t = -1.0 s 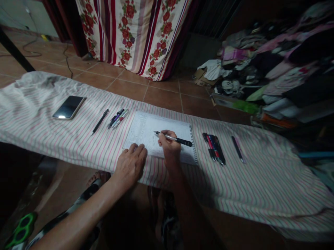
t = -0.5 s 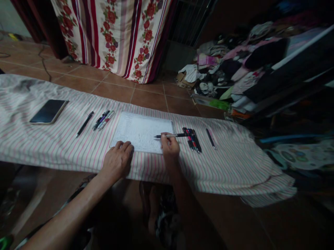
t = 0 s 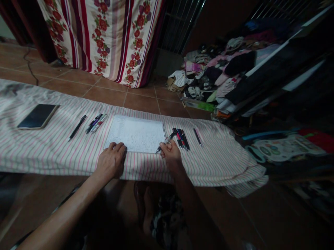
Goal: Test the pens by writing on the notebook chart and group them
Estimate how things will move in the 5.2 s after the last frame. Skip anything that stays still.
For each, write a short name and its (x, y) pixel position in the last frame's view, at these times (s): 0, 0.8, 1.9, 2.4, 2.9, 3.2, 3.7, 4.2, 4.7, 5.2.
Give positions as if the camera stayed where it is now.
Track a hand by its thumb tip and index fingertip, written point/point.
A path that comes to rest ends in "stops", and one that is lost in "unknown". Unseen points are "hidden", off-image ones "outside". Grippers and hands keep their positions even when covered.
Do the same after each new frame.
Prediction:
black and silver pen: (167, 142) (192, 139) (188, 141) stops
slim black pen: (78, 128) (78, 128) (78, 128) (78, 128) (78, 128) (78, 128) (78, 128) (77, 126) (81, 123) (109, 135)
small silver pen tip: (69, 140) (69, 140) (69, 140) (69, 140) (69, 140) (69, 140) hidden hidden hidden (112, 153)
left hand: (121, 155)/(126, 150) (120, 156)/(126, 150) (122, 154)/(125, 150) (121, 154)/(124, 151) (117, 154)/(120, 150) (112, 151)/(114, 149) (93, 133)/(96, 132) (68, 130)/(69, 131) (81, 129)/(82, 131) (111, 143)/(111, 140)
right hand: (160, 143)/(163, 140) (193, 144)/(194, 143) (190, 143)/(189, 142) (182, 136)/(181, 133) (130, 146)/(132, 142) (127, 144)/(130, 141) (125, 144)/(126, 142) (125, 144)/(124, 144) (126, 142)/(124, 142) (129, 139)/(127, 140)

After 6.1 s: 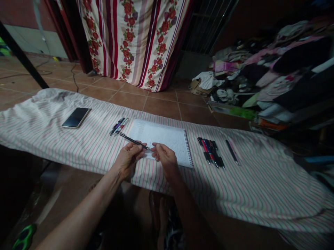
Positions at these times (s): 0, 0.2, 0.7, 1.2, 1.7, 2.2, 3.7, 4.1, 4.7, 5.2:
slim black pen: (133, 141) (134, 140) (134, 140) (149, 145) (148, 148) (148, 147) (148, 148) (148, 150) (145, 151) (145, 151)
small silver pen tip: (149, 149) (150, 148) (152, 144) (163, 143) (160, 144) (158, 142) (156, 144) (160, 144) (165, 148) (165, 149)
left hand: (142, 147)/(140, 143) (143, 145)/(140, 142) (149, 145)/(144, 141) (152, 150)/(154, 144) (149, 152)/(149, 147) (148, 150)/(148, 148) (148, 152)/(148, 151) (148, 152)/(148, 152) (146, 153)/(144, 155) (145, 153)/(144, 156)
right hand: (157, 144)/(152, 145) (157, 143)/(152, 145) (154, 143)/(152, 145) (163, 142)/(162, 142) (159, 141)/(159, 144) (160, 140)/(158, 139) (160, 140)/(158, 141) (162, 140)/(160, 140) (166, 149)/(164, 147) (166, 151)/(163, 146)

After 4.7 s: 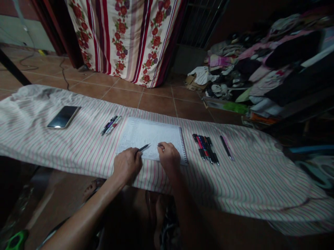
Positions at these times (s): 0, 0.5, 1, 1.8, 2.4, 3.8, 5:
slim black pen: (139, 151) (138, 151) (137, 151) (138, 152) (132, 154) (124, 154) (129, 154)
thin ink refill: (148, 145) (147, 146) (147, 146) (150, 147) (147, 148) (148, 143) (149, 134)
small silver pen tip: (160, 147) (159, 148) (160, 150) (162, 153) hidden hidden hidden
left hand: (140, 153)/(138, 155) (139, 153)/(137, 156) (139, 153)/(137, 155) (140, 155)/(139, 156) (133, 157)/(132, 158) (123, 157)/(123, 157) (130, 157)/(129, 153)
right hand: (160, 147)/(158, 146) (161, 149)/(158, 144) (161, 151)/(158, 147) (155, 147)/(150, 144) (157, 145)/(153, 145) (154, 144)/(151, 141) (158, 143)/(155, 141)

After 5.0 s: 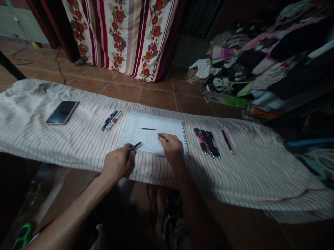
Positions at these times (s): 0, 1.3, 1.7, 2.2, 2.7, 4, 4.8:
slim black pen: (131, 149) (129, 153) (123, 154) (122, 151) (127, 151) (139, 157) (140, 158)
thin ink refill: (150, 129) (151, 137) (149, 137) (151, 129) (156, 128) (170, 132) (165, 135)
left hand: (131, 152)/(131, 148) (133, 148)/(137, 147) (126, 147)/(130, 145) (124, 143)/(129, 142) (128, 144)/(133, 142) (146, 155)/(148, 156) (148, 156)/(149, 157)
right hand: (160, 137)/(157, 135) (158, 137)/(155, 135) (155, 137)/(151, 138) (155, 134)/(153, 132) (160, 131)/(160, 129) (178, 126)/(177, 125) (171, 128)/(170, 127)

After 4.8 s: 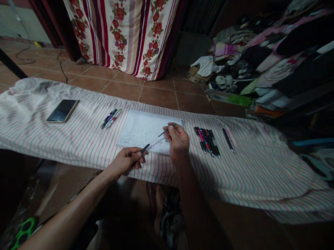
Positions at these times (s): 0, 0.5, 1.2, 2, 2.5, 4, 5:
thin ink refill: (164, 133) (146, 137) (143, 135) (147, 136) hidden hidden hidden
small silver pen tip: hidden hidden (161, 141) (157, 134) (153, 133) (149, 138) (147, 141)
left hand: (146, 153)/(147, 155) (144, 149)/(146, 149) (141, 147)/(143, 147) (145, 149)/(147, 149) (146, 150)/(147, 152) (146, 149)/(146, 152) (143, 150)/(144, 152)
right hand: (169, 126)/(169, 125) (148, 136)/(144, 135) (165, 139)/(162, 137) (158, 133)/(156, 131) (155, 132)/(153, 131) (150, 136)/(148, 135) (147, 140)/(147, 139)

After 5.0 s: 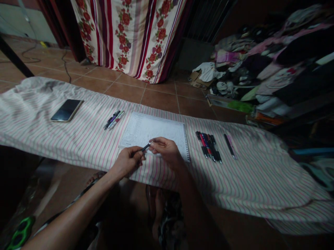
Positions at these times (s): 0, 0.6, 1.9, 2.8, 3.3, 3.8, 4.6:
left hand: (146, 153)/(146, 155) (142, 152)/(145, 151) (145, 150)/(148, 150) (149, 150)/(150, 152) (145, 150)/(147, 146) (151, 151)/(153, 154) (148, 150)/(150, 149)

